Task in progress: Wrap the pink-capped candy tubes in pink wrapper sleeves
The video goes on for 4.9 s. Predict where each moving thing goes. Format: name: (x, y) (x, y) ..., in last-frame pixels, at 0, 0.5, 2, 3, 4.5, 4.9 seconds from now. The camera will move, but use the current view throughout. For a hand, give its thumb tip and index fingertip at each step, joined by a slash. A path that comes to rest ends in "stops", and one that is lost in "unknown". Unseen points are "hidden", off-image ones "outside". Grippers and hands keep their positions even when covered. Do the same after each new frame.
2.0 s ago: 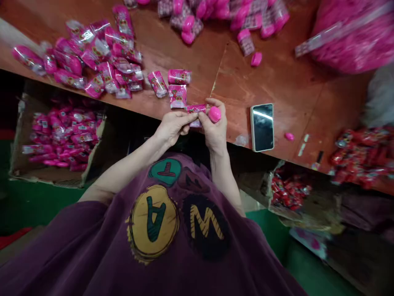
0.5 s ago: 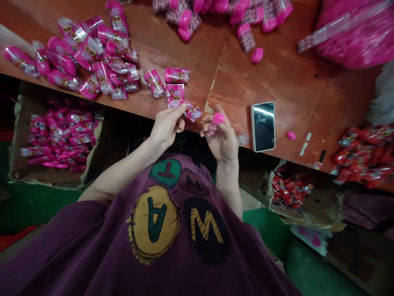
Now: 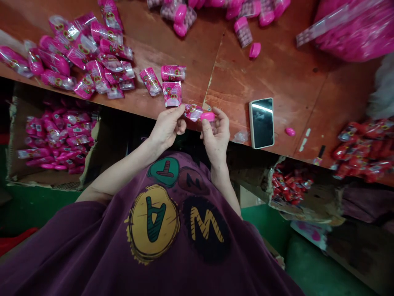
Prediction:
pink-capped candy tube: (207, 120) (201, 121) (198, 120) (197, 120) hidden hidden
pink wrapper sleeve: (194, 113) (191, 106) (191, 104) (195, 114) hidden hidden
pink wrapper sleeve: (172, 94) (172, 94) (172, 94) (172, 94) (169, 90) (200, 97)
left hand: (192, 97)/(184, 116) (202, 107)/(193, 119) (203, 106)/(194, 127) (203, 112)/(196, 126) (179, 95)/(174, 112) (206, 97)/(194, 113)
right hand: (204, 117)/(211, 107) (200, 119)/(206, 107) (199, 125)/(200, 113) (200, 125)/(200, 111) (185, 113)/(177, 102) (204, 100)/(209, 96)

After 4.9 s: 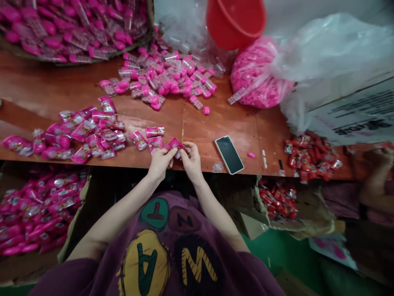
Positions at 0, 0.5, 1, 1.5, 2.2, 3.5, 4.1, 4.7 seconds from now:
pink-capped candy tube: (196, 102) (196, 102) (193, 110) (184, 156) (181, 161) (177, 162) stops
pink wrapper sleeve: (175, 146) (175, 135) (163, 140) (168, 146) (170, 150) (167, 153) (170, 153) (172, 155)
left hand: (180, 146)/(174, 158) (177, 132)/(172, 145) (162, 135)/(157, 145) (170, 141)/(167, 154) (174, 147)/(174, 159) (178, 153)/(175, 165) (179, 152)/(176, 164) (181, 154)/(179, 166)
right hand: (179, 148)/(182, 143) (186, 126)/(183, 128) (196, 107)/(194, 111) (187, 151)/(182, 145) (185, 160)/(183, 152) (184, 163)/(182, 155) (180, 167)/(183, 157) (180, 168)/(183, 159)

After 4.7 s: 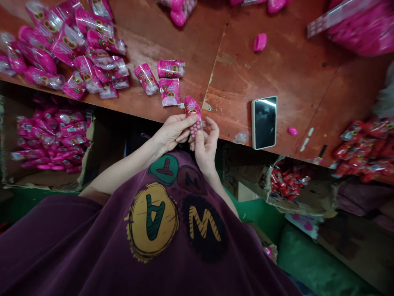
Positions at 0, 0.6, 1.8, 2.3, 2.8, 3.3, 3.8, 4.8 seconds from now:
pink-capped candy tube: (195, 124) (197, 126) (190, 133) (191, 127) (191, 126) (193, 128) stops
pink wrapper sleeve: (192, 109) (193, 111) (183, 120) (186, 112) (186, 111) (190, 112) (190, 114) (192, 114)
left hand: (204, 111)/(198, 127) (201, 115)/(195, 122) (184, 101)/(182, 111) (186, 102)/(184, 99) (195, 116)/(188, 125) (199, 114)/(190, 130) (197, 106)/(192, 125) (197, 117)/(195, 129)
right hand: (198, 129)/(204, 119) (202, 135)/(208, 117) (196, 137)/(193, 125) (196, 138)/(196, 120) (193, 140)/(196, 122) (195, 135)/(200, 116) (197, 135)/(197, 119) (198, 131)/(200, 117)

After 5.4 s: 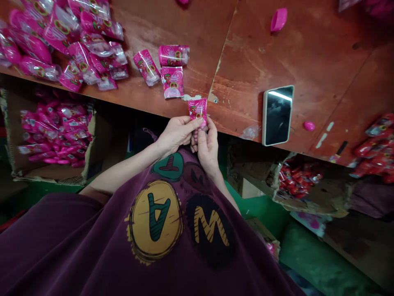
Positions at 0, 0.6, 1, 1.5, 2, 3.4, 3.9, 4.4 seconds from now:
pink-capped candy tube: (199, 125) (200, 126) (199, 128) (202, 128) (200, 127) (209, 129) hidden hidden
pink wrapper sleeve: (198, 111) (196, 111) (197, 115) (200, 113) (197, 116) (172, 96) (201, 93) (248, 88)
left hand: (209, 113)/(200, 127) (204, 116)/(202, 130) (207, 120)/(199, 132) (208, 122)/(203, 132) (198, 110)/(195, 113) (161, 82)/(162, 90) unknown

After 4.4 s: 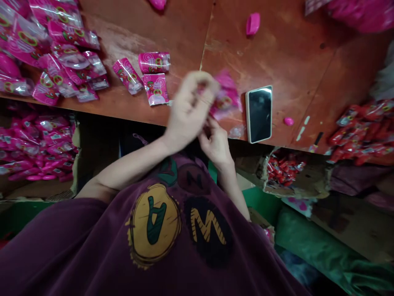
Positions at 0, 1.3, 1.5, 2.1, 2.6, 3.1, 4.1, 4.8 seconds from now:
pink-capped candy tube: hidden (208, 123) (212, 122) (207, 123) (200, 128) (193, 127) (187, 124) (188, 126)
pink wrapper sleeve: (225, 95) (186, 123) (187, 119) (184, 113) (180, 107) stops
left hand: (214, 76)/(208, 86) (183, 103)/(176, 114) (182, 99)/(180, 111) (183, 108)/(178, 123) (181, 103)/(177, 120) (185, 104)/(181, 119) (196, 117)/(189, 129) (193, 116)/(187, 128)
right hand: (200, 126)/(198, 117) (194, 123)/(201, 116) (197, 120)/(203, 117) (196, 122)/(200, 121) (199, 124)/(195, 125) (189, 128)/(193, 114) (192, 131)/(196, 113) (190, 132)/(194, 117)

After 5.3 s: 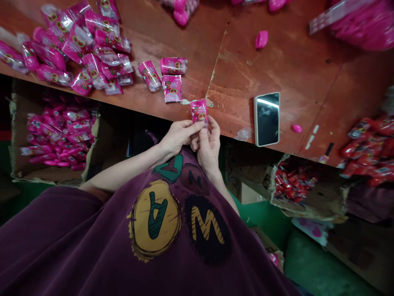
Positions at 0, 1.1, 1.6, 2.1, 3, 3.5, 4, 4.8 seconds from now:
pink-capped candy tube: (201, 122) (172, 111) hidden hidden hidden hidden hidden hidden
pink wrapper sleeve: (199, 112) (172, 107) hidden hidden hidden hidden hidden hidden
pink wrapper sleeve: (172, 88) (172, 88) (173, 88) (175, 85) (202, 83) (202, 65) (183, 67) (180, 73)
left hand: (210, 119)/(202, 131) (179, 107)/(175, 120) (76, 105)/(76, 103) (174, 89)/(172, 105) (217, 85)/(197, 100) (204, 67)/(191, 85) (183, 66)/(175, 86) (180, 73)/(170, 87)
right hand: (203, 126)/(205, 117) (177, 122)/(182, 111) (174, 101)/(173, 88) (182, 105)/(176, 98) (212, 90)/(212, 86) (229, 58)/(226, 49) (228, 12)/(226, 2) (240, 69)/(242, 35)

